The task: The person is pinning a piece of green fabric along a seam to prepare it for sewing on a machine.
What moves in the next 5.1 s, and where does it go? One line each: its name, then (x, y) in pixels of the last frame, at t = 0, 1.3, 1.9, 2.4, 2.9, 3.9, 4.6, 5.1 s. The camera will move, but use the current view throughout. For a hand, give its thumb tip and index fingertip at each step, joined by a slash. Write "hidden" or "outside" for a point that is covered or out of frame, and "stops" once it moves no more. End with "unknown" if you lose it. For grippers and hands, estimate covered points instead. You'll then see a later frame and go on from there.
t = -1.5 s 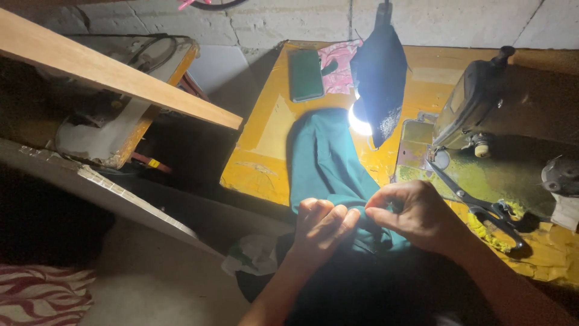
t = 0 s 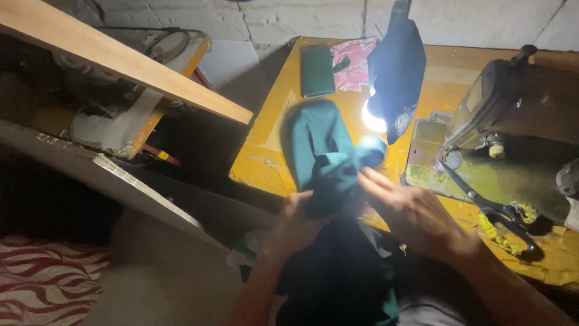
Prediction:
green fabric garment: (335, 204) (342, 195) (343, 199) (341, 201) (339, 206) stops
left hand: (345, 213)/(336, 198) (349, 180)/(330, 193) (346, 178)/(325, 191) (324, 171)/(302, 190) (322, 166)/(304, 192) (351, 193)/(319, 186) (353, 221)/(338, 204) (327, 209)/(334, 206)
right hand: (382, 203)/(359, 188) (367, 188)/(362, 185) (363, 190)/(365, 194) (368, 194)/(366, 194) (359, 204)/(363, 194) (354, 193)/(352, 180) (342, 188)/(333, 170) (367, 226)/(340, 154)

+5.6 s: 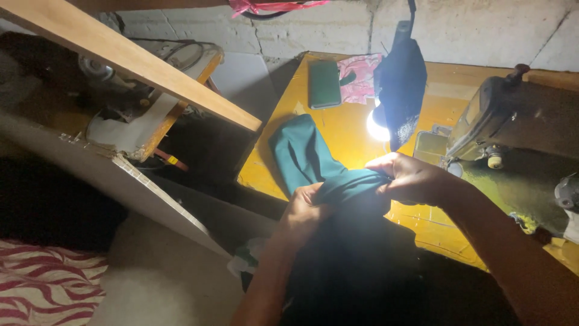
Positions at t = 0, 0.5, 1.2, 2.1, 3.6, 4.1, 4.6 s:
green fabric garment: (344, 208) (354, 210) (354, 215) (360, 208) (361, 213) (355, 214) (353, 219)
left hand: (346, 209)/(348, 203) (359, 216)/(357, 205) (339, 205)/(344, 202) (362, 216)/(361, 216) (360, 228)/(366, 226) (362, 233)/(362, 233) (363, 243)/(361, 248)
right hand: (375, 195)/(353, 175) (377, 189)/(369, 180) (380, 253)/(367, 232) (376, 209)/(371, 210) (374, 192)/(378, 198) (377, 222)/(386, 224) (375, 228)/(378, 238)

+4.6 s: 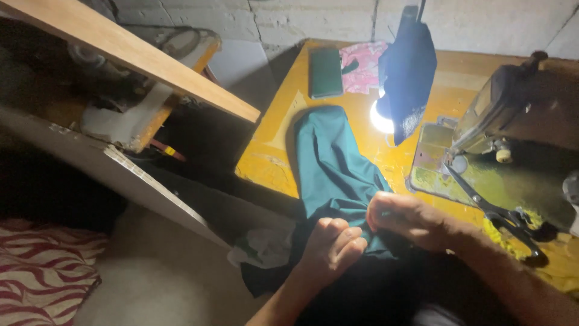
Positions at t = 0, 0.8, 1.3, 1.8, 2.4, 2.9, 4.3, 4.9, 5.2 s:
green fabric garment: (353, 210) (346, 215) (352, 235) (387, 274) (371, 288) (379, 255) (375, 210) (356, 202) (366, 213)
blue thread snips: hidden (484, 200) (516, 187) stops
left hand: (362, 235)/(360, 241) (316, 194)/(325, 201) (319, 198)/(323, 195) (332, 225)/(321, 204) (294, 224)/(312, 220) (286, 193)/(280, 194) (316, 154)/(318, 152) (301, 144)/(302, 153) (294, 155)/(304, 155)
right hand: (375, 220)/(378, 230) (467, 209)/(466, 187) (393, 263)/(396, 272) (485, 307)/(478, 288) outside outside (347, 199)/(351, 195) (369, 200)/(370, 200) (391, 200)/(392, 198)

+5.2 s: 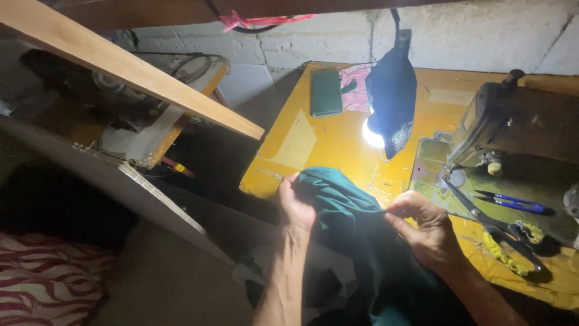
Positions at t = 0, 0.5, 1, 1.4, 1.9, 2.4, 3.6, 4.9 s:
green fabric garment: (364, 231) (373, 244) (367, 242) (363, 242) (359, 239) (346, 221) (358, 235) (384, 250)
left hand: (295, 174)/(304, 174) (322, 179)/(327, 180) (305, 179)/(328, 201) (318, 180)/(325, 177) (326, 191)/(328, 189) (305, 150)/(308, 155) (314, 180)/(322, 188) (336, 158)/(334, 159)
right hand: (387, 217)/(387, 216) (369, 204)/(361, 197) (361, 190)/(354, 196) (354, 192)/(354, 201) (356, 207)/(353, 180) (344, 208)/(356, 175) (358, 261)/(375, 249) (468, 288)/(460, 287)

